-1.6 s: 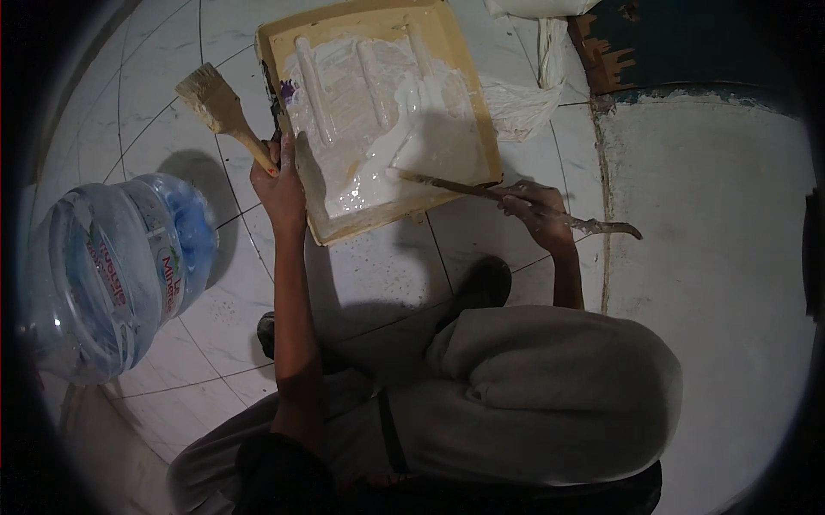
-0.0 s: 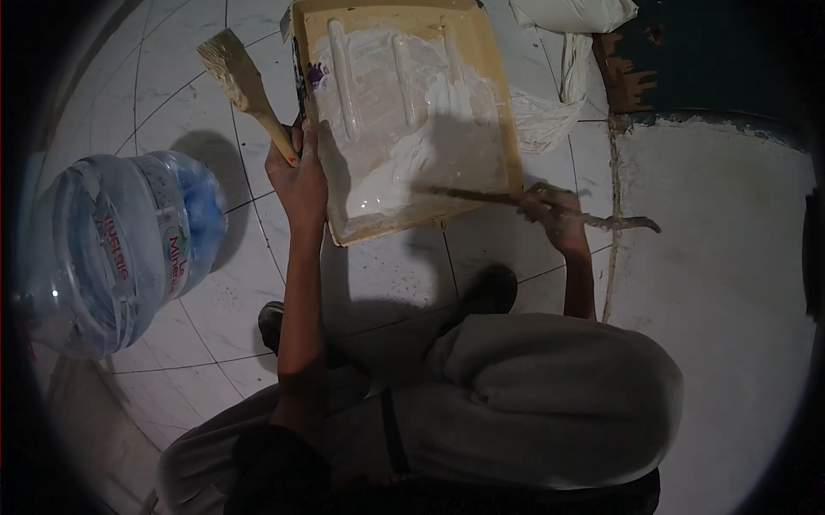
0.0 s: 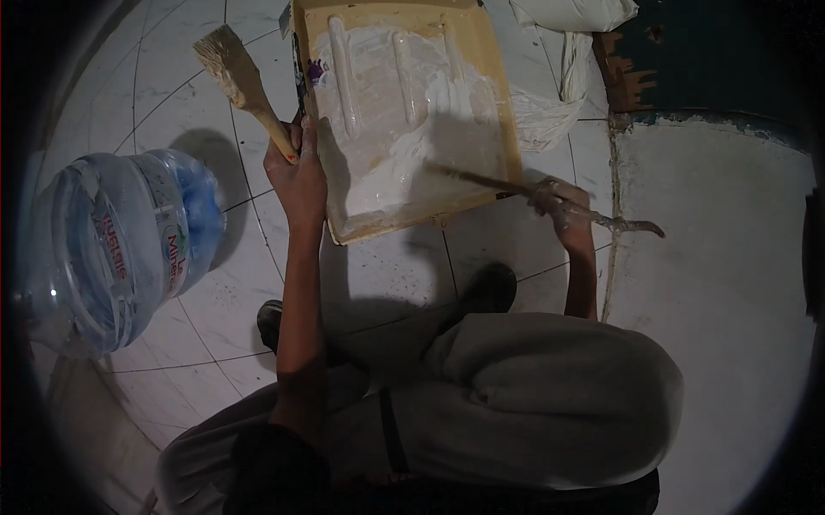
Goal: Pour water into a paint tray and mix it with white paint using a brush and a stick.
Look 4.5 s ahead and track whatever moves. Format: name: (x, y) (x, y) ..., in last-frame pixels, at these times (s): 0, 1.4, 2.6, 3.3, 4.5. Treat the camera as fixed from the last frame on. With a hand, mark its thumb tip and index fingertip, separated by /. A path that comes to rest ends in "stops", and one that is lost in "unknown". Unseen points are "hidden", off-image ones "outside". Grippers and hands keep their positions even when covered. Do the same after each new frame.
wooden-handled paintbrush: (246, 88) (246, 96) (254, 109) stops
paint-stained wooden stick: (548, 198) (546, 193) (548, 191) (552, 193) (531, 205)
right hand: (535, 198)/(531, 198) (531, 189)/(524, 191) (519, 189)/(516, 187) (517, 193)/(514, 189) (517, 199)/(511, 191)

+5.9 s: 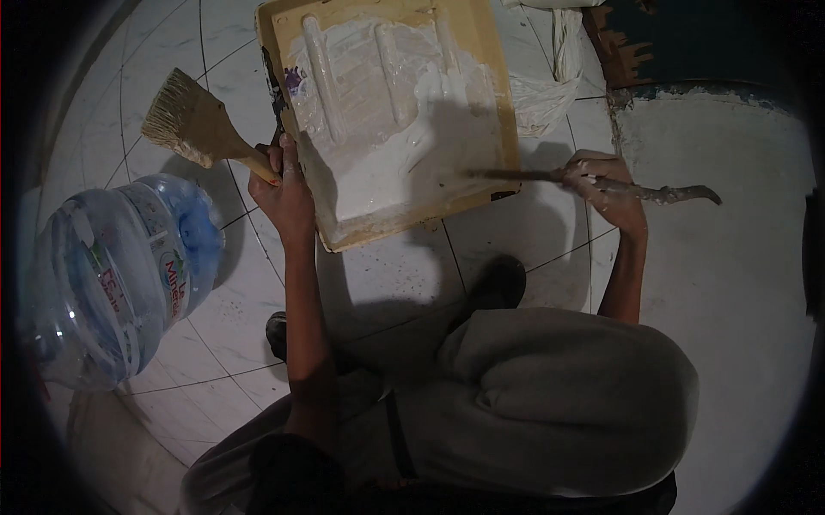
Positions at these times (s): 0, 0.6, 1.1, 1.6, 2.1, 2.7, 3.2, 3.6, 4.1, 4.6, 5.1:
wooden-handled paintbrush: (215, 134) (220, 142) (218, 145) (224, 136) (230, 127) (229, 127) (221, 128) (208, 117) (209, 124) (209, 127) (206, 119)
paint-stained wooden stick: (593, 184) (615, 175) (590, 182) (577, 187) (542, 151) (540, 176) (515, 207) (517, 200) (600, 197) (547, 206) (548, 195)
left hand: (288, 135)/(282, 170) (287, 144)/(280, 173) (287, 145)/(278, 175) (291, 140)/(283, 171) (290, 142)/(286, 168) (292, 138)/(289, 166) (287, 137)/(285, 166) (278, 132)/(276, 162) (272, 139)/(269, 167) (275, 139)/(270, 171) (277, 135)/(268, 170)
right hand: (571, 177)/(564, 174) (588, 164)/(580, 146) (555, 176)/(548, 164) (542, 179)/(540, 174) (509, 167)/(505, 156) (512, 179)/(513, 171) (488, 214)/(488, 207) (493, 208)/(494, 201) (561, 192)/(559, 182) (516, 205)/(512, 190) (516, 194)/(514, 189)

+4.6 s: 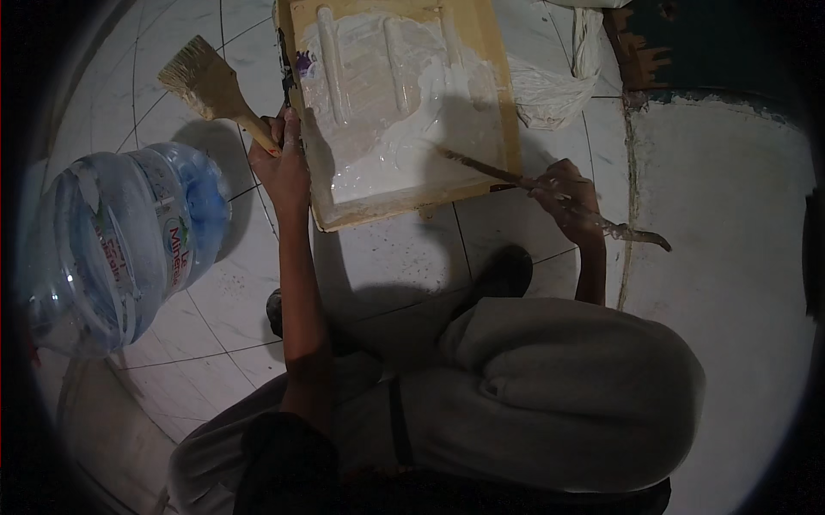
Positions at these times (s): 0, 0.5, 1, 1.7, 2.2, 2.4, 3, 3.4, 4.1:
yellow paint tray: (397, 100) (403, 96) (400, 106) (411, 110) (402, 102) (398, 101) (401, 97) (401, 100) (406, 106)
wooden-handled paintbrush: (223, 95) (221, 87) (237, 100) (247, 105) (223, 77) (212, 95) (217, 82) (218, 75) (233, 110)
paint-stained wooden stick: (558, 197) (560, 186) (591, 176) (558, 194) (549, 199) (552, 210) (582, 200) (574, 209) (599, 181)
left hand: (289, 111)/(281, 142) (291, 107)/(279, 141) (295, 116)/(288, 145) (312, 120)/(307, 143) (294, 105)/(283, 139) (281, 112)/(269, 147) (285, 104)/(271, 142) (289, 100)/(274, 141) (298, 121)/(288, 151)
right hand: (527, 194)/(524, 179) (528, 183)/(527, 177) (555, 173)/(548, 165) (532, 189)/(527, 185) (533, 187)/(529, 187) (535, 196)/(536, 196) (551, 195)/(543, 193) (556, 194)/(552, 195) (562, 172)/(555, 171)

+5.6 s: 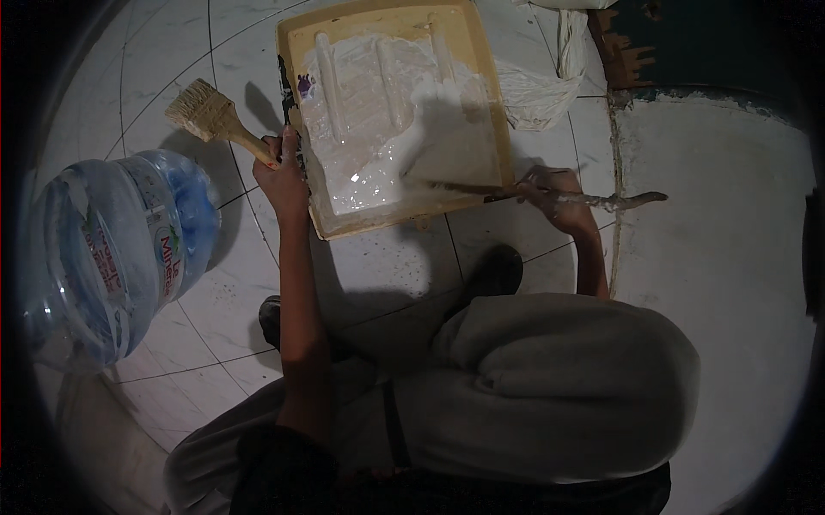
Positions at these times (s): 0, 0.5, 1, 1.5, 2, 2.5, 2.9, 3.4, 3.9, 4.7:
yellow paint tray: (394, 113) (399, 114) (395, 113) (387, 114) (393, 112) (399, 111) (400, 111) (411, 108) stops
wooden-handled paintbrush: (223, 122) (230, 120) (214, 113) (213, 123) (227, 120) (254, 105) (244, 82) (269, 109) (273, 109) (278, 109)
paint-stained wooden stick: (547, 196) (532, 186) (607, 194) (544, 194) (528, 206) (564, 190) (603, 156) (601, 117) (595, 158) (598, 123)
left hand: (292, 129)/(283, 157) (297, 128)/(286, 155) (290, 119)/(277, 152) (286, 128)/(274, 158) (294, 125)/(285, 154) (303, 118)/(299, 147) (301, 105)/(294, 145) (318, 125)/(320, 152) (326, 124)/(330, 149) (329, 123)/(331, 151)
right hand: (533, 182)/(530, 183) (499, 178)/(493, 177) (572, 179)/(565, 177) (527, 186)/(524, 183) (509, 191)/(505, 188) (525, 185)/(518, 178) (551, 158)/(554, 157) (546, 138)/(555, 135) (535, 163)/(557, 162) (534, 146)/(547, 134)

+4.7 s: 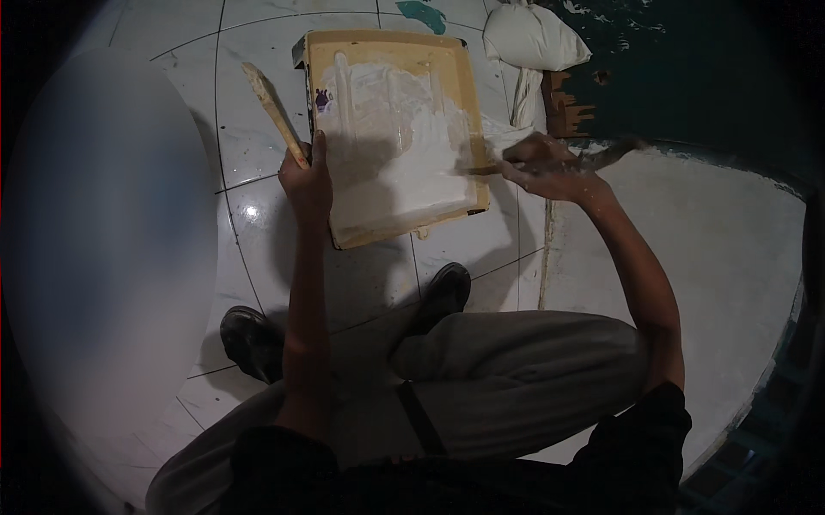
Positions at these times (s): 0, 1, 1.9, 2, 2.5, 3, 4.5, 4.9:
paint-stained wooden stick: (552, 165) (436, 86) (515, 93) (531, 130) (417, 82) (507, 110) (481, 172) (481, 166)
right hand: (500, 179)/(508, 171) (408, 124)/(423, 120) (467, 121)/(480, 116) (488, 146)/(500, 138) (397, 112)/(414, 114) (463, 140)/(469, 138) (452, 172)/(460, 193) (448, 169)/(460, 188)

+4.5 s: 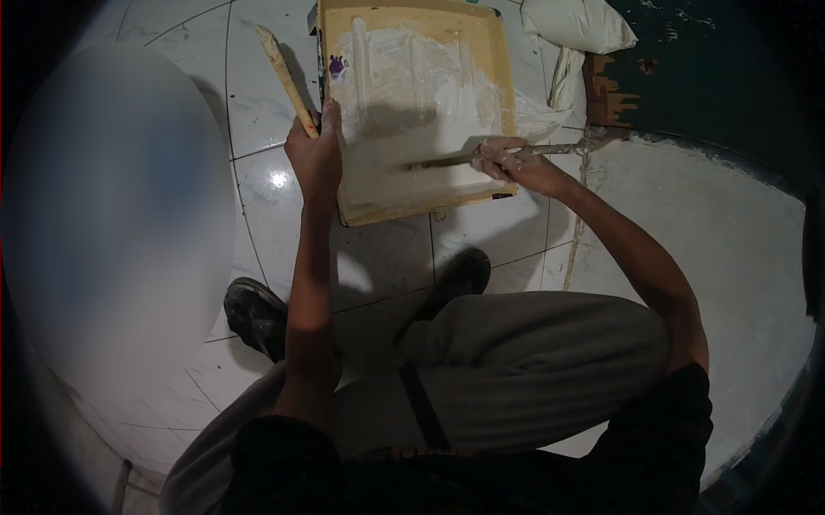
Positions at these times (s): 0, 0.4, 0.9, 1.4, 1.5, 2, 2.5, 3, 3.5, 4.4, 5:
wooden-handled paintbrush: (285, 76) (287, 75) (286, 75) (283, 77) (281, 77) (282, 76) (288, 74) (286, 75) (278, 76) (266, 76) (267, 76)
paint-stained wooden stick: (512, 153) (513, 147) (521, 154) (536, 156) (565, 133) (559, 117) (530, 142) (542, 125) (586, 118) (580, 121) (519, 142)
left hand: (334, 101)/(330, 126) (334, 101)/(330, 127) (335, 101)/(331, 127) (329, 103)/(327, 119) (328, 105)/(326, 121) (333, 101)/(331, 124) (334, 100)/(331, 128) (333, 101)/(329, 126) (330, 103)/(324, 128) (318, 102)/(310, 134) (320, 103)/(315, 130)
right hand: (480, 150)/(488, 174) (475, 147)/(488, 168) (480, 153)/(478, 168) (508, 154)/(506, 163) (522, 134)/(518, 145) (521, 119)/(514, 127) (487, 149)/(484, 149) (504, 125)/(500, 130) (540, 122)/(537, 125) (535, 130)/(533, 131) (480, 145)/(476, 163)

